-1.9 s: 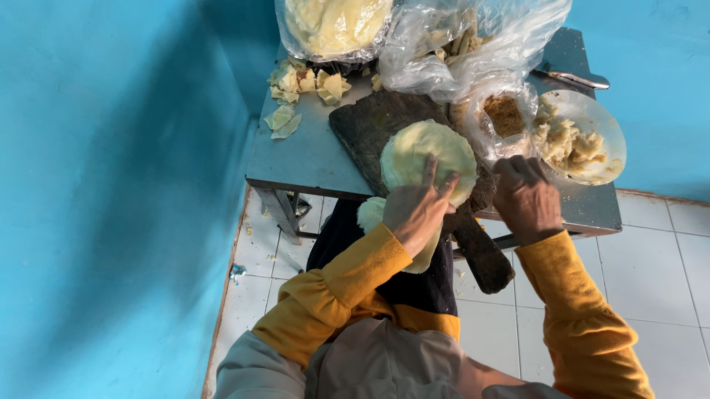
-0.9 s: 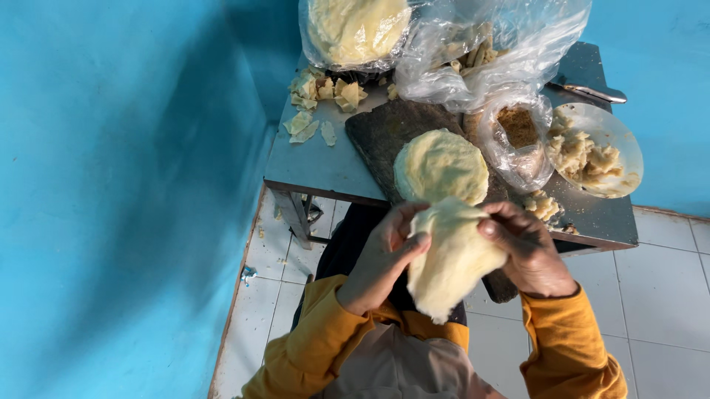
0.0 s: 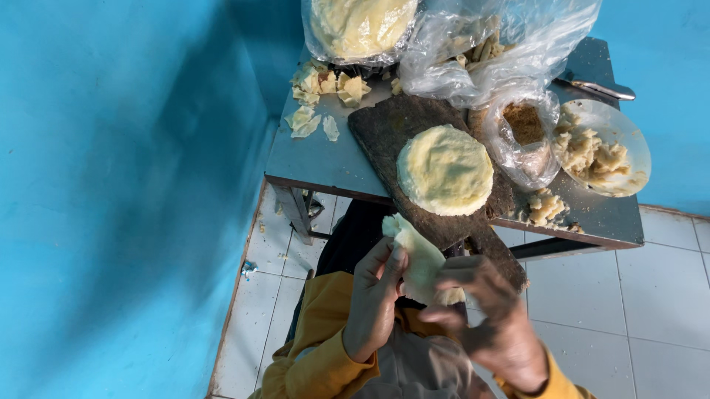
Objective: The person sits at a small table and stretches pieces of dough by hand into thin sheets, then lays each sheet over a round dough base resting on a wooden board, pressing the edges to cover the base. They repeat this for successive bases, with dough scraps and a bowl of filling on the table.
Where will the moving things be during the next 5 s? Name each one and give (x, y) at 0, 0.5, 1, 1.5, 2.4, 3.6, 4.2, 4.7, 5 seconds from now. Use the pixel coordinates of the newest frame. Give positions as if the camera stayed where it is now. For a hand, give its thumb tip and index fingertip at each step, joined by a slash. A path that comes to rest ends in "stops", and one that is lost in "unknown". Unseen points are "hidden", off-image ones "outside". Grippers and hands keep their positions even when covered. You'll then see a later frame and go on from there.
bunch of thin dough sheets: (422, 262) (437, 270) (432, 265) (428, 271) (368, 265) (389, 272) (406, 271) (401, 276) (401, 278)
thin round dough sheet: hidden hidden hidden (444, 273) (509, 164) (454, 170) stops
left hand: (398, 253)/(414, 254) (437, 275)/(436, 251) (432, 269)/(431, 257) (423, 261)/(425, 251) (341, 255)/(356, 243) (370, 256)/(375, 247) (393, 258)/(401, 250) stops
right hand: (429, 309)/(440, 282) (464, 273)/(456, 269) (467, 271)/(460, 266) (461, 255)/(454, 253) (529, 143)/(524, 135) (505, 169)/(522, 149) (503, 214)/(499, 210) (490, 201)/(487, 196) (495, 198)/(485, 195)

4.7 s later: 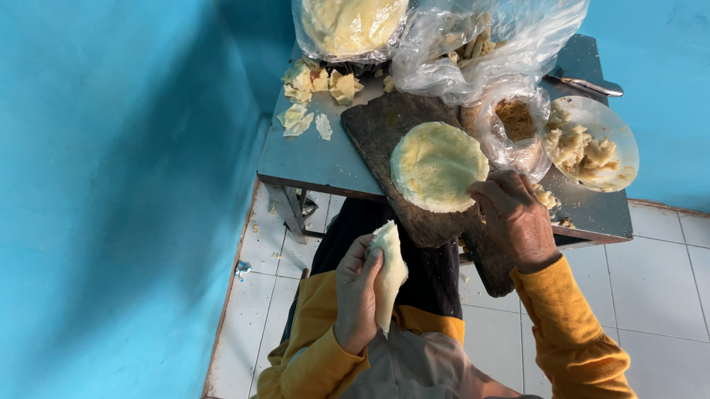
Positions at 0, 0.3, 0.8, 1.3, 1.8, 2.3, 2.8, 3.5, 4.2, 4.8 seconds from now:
bunch of thin dough sheets: (387, 272) (388, 273) (398, 257) (413, 247) (422, 271) (423, 272) (423, 268) (409, 260) (394, 272) (377, 269)
thin round dough sheet: hidden hidden hidden hidden hidden hidden hidden (437, 259) (456, 274) (435, 148)
left hand: (379, 248)/(389, 239) (379, 249)/(389, 241) (380, 240)/(387, 236) (413, 262)/(411, 244) (421, 267)/(412, 256) (419, 263)/(416, 254) (422, 269)/(420, 257) (399, 257)/(400, 255) (372, 252)/(372, 249) (349, 248)/(351, 243)
right hand: (478, 197)/(474, 192) (483, 194)/(474, 191) (428, 263)/(429, 252) (431, 275)/(436, 262) (444, 274)/(441, 260) (436, 277)/(436, 266) (432, 279)/(439, 265) (459, 254)/(454, 243) (468, 257)/(473, 245) (471, 140)/(474, 128)

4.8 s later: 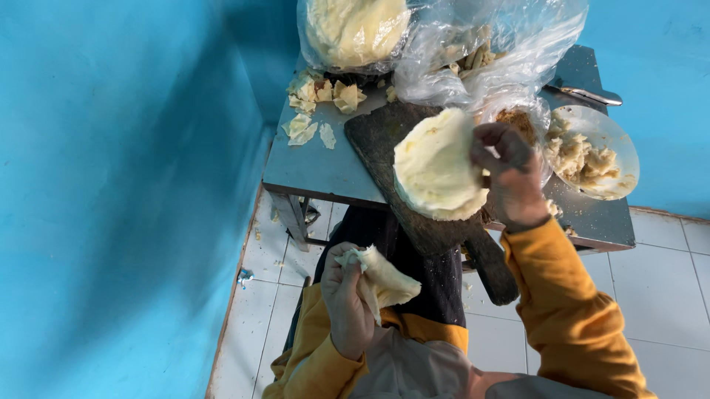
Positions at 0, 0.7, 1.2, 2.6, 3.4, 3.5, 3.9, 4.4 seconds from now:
bunch of thin dough sheets: (383, 279) (388, 281) (391, 279) (427, 278) (425, 266) (424, 278) (422, 286) (416, 284)
thin round dough sheet: (439, 158) (439, 173) (436, 179) stops
left hand: (354, 258)/(357, 253) (365, 258)/(366, 255) (369, 259)/(372, 254) (410, 273)/(417, 266) (417, 288)/(424, 271) (413, 286)/(419, 271) (410, 292)/(418, 279) (401, 283)/(408, 274)
right hand: (475, 151)/(477, 139) (474, 171)/(477, 158) (452, 203)/(447, 187) (449, 268)/(443, 255) (430, 301)/(437, 289) (448, 292)/(450, 279) (429, 302)/(438, 270) (455, 282)/(451, 270)

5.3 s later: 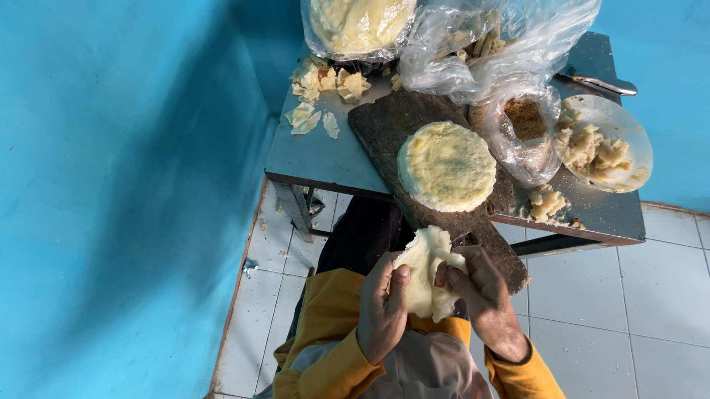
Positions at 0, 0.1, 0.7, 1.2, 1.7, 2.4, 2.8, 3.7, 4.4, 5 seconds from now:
bunch of thin dough sheets: (424, 275) (421, 282) (371, 272) (417, 307) (413, 267) (386, 291) (397, 287) (392, 283) (404, 282) (395, 284)
torn thin dough sheet: (448, 275) (447, 283) (486, 267) (464, 260) (438, 256) (447, 253) (449, 254) (446, 249) (456, 225) (456, 232)
left hand: (403, 269)/(414, 268) (401, 263)/(410, 274) (343, 250)/(352, 235) (436, 268)/(436, 268) (441, 260)/(444, 247) (439, 243)/(434, 242) (436, 239)/(431, 241) (449, 234)/(446, 230) (441, 225)/(442, 217) (449, 233)/(441, 231)
right hand: (453, 270)/(445, 261) (449, 272)/(440, 264) (500, 247)/(487, 237) (490, 248)/(488, 233) (466, 258)/(460, 232) (472, 265)/(473, 257) (489, 256)/(490, 247) (485, 242)/(479, 228) (477, 231)/(481, 214) (485, 223)/(484, 209)

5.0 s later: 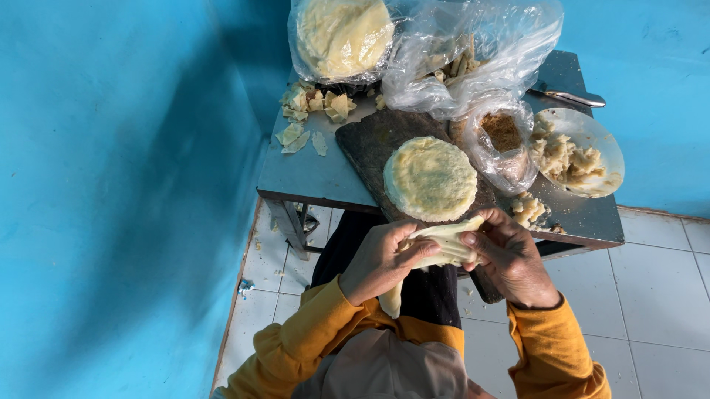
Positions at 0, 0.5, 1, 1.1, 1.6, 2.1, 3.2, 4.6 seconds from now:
bunch of thin dough sheets: (390, 297) (383, 304) (387, 284) (387, 284) (387, 278) (363, 276) (374, 214) hidden
torn thin dough sheet: (446, 244) (453, 250) (442, 239) (439, 236) (436, 229) (424, 238) (427, 177) (430, 177)
left hand: (439, 245)/(431, 243) (445, 257)/(427, 259) (428, 232)/(431, 228) (429, 229)/(430, 228) (422, 214)/(423, 212) (405, 222)/(401, 223) (403, 163)/(395, 161) (423, 193)/(415, 192)
right hand: (472, 235)/(470, 222) (472, 234)/(470, 224) (469, 226)/(466, 220) (472, 223)/(470, 216) (461, 217)/(458, 201) (449, 217)/(445, 215) (446, 161)/(446, 149) (439, 209)/(440, 201)

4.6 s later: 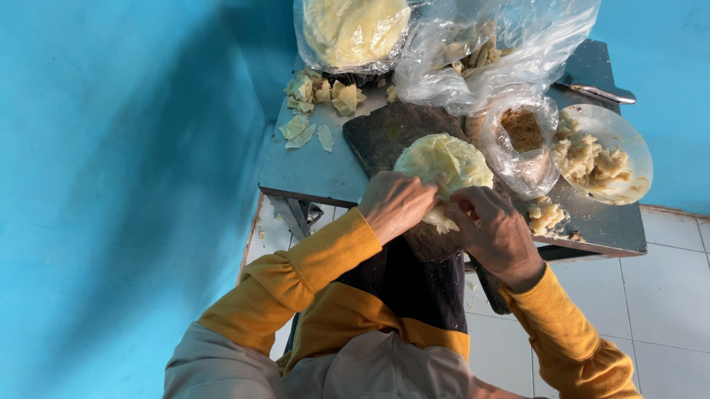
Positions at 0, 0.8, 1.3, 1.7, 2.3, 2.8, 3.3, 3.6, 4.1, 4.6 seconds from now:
bunch of thin dough sheets: hidden hidden hidden hidden hidden (385, 221) (393, 299) (391, 284) (446, 266) (441, 284)
small dough scrap: hidden hidden hidden hidden hidden hidden (374, 82) (340, 119) stops
left hand: (436, 193)/(426, 191) (433, 210)/(418, 161) (437, 214)/(417, 166) (439, 213)/(421, 163) (448, 164)/(449, 163) (417, 158)/(411, 119) (411, 262)/(417, 233) (389, 231)/(417, 211) (415, 266)/(421, 246) (434, 274)/(439, 273)
right hand: (454, 213)/(455, 204) (455, 163)/(461, 157) (445, 139)/(445, 136) (428, 132)/(428, 128) (455, 148)/(454, 144) (497, 138)/(490, 135) (403, 88)/(381, 65) (439, 246)/(399, 231) (476, 252)/(469, 245) (458, 269)/(452, 270)

